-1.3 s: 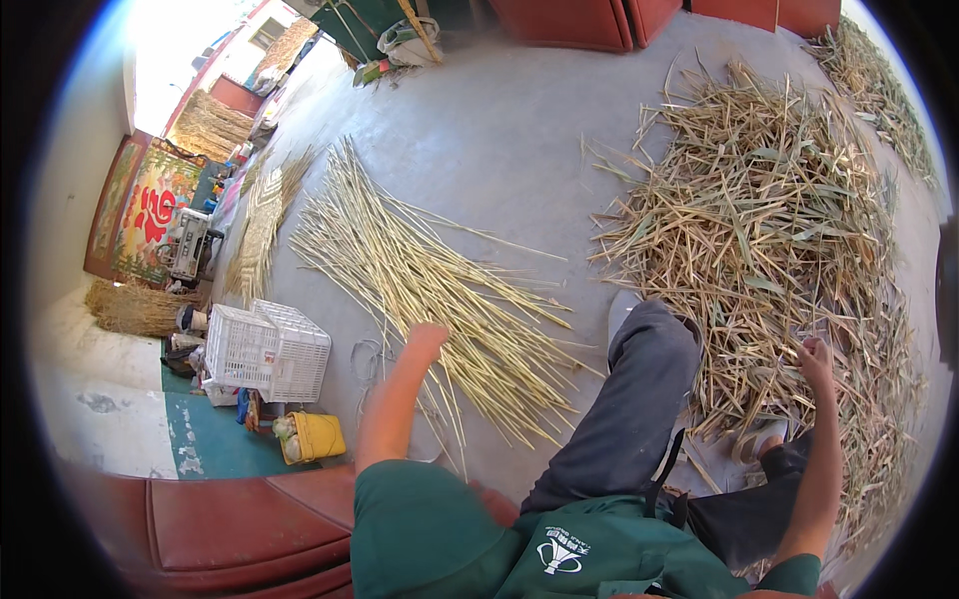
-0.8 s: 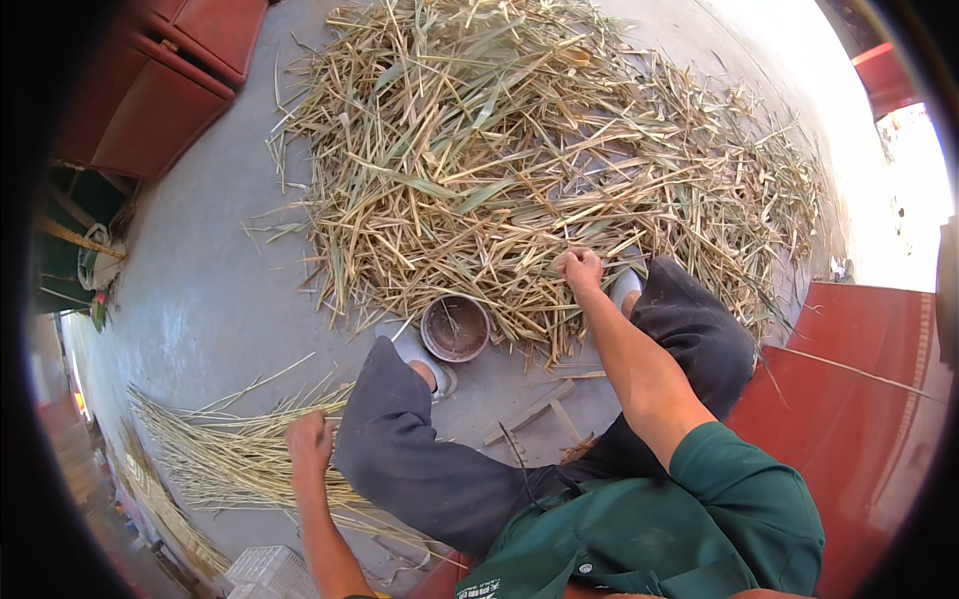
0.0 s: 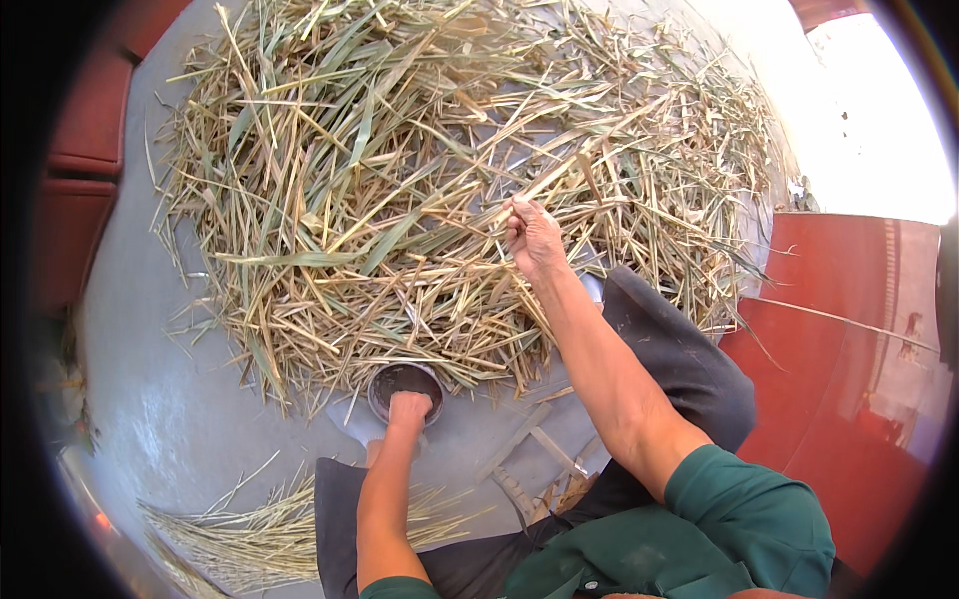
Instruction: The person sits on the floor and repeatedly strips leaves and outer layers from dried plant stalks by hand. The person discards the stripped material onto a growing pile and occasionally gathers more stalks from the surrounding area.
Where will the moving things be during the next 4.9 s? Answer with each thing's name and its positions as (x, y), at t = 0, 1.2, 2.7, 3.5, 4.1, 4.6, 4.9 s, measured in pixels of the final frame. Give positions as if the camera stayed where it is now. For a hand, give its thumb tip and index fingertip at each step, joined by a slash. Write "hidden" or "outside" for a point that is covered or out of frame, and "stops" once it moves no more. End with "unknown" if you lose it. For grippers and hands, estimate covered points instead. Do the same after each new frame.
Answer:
long dried plant stalk: (577, 157) (614, 211) (606, 207) (648, 179) (658, 207) (636, 210) (598, 189)
left hand: (415, 405)/(416, 400) (200, 578)/(183, 583) (137, 444)/(104, 412) (331, 430)/(300, 402) (160, 477)/(157, 455) (303, 468)/(262, 468) (195, 464)/(179, 433)
right hand: (513, 199)/(513, 200) (596, 127)/(576, 132) (612, 172)/(581, 184) (670, 169)/(626, 166) (693, 176)/(645, 168) (649, 134)/(613, 164) (644, 139)/(615, 173)

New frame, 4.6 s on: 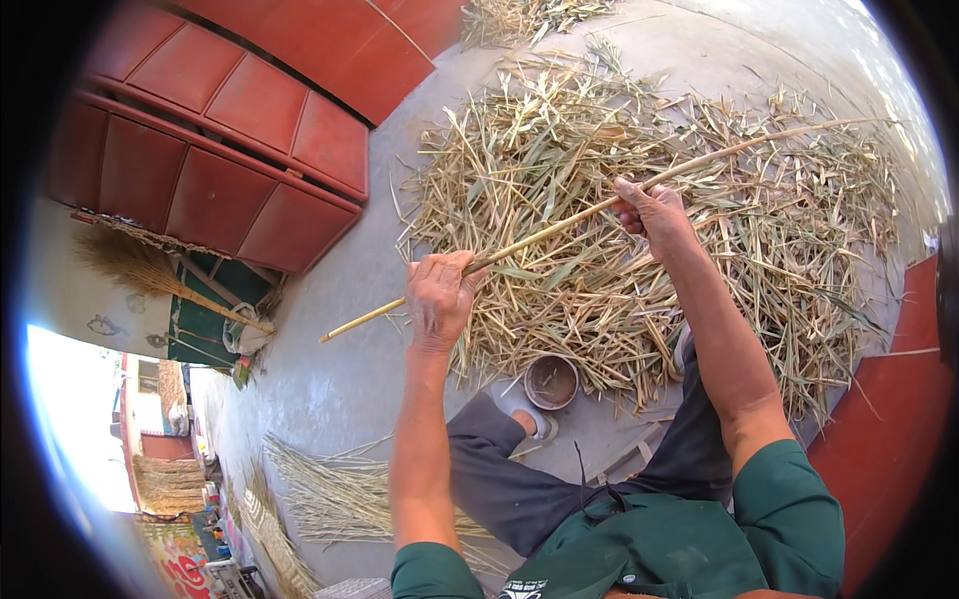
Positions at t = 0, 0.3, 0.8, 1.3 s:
left hand: (484, 269)/(472, 260) (451, 253)/(444, 253) (545, 249)/(533, 245) (499, 295)/(489, 286)
right hand: (619, 177)/(621, 196) (619, 180)/(622, 199) (569, 217)/(568, 225) (607, 194)/(604, 199)

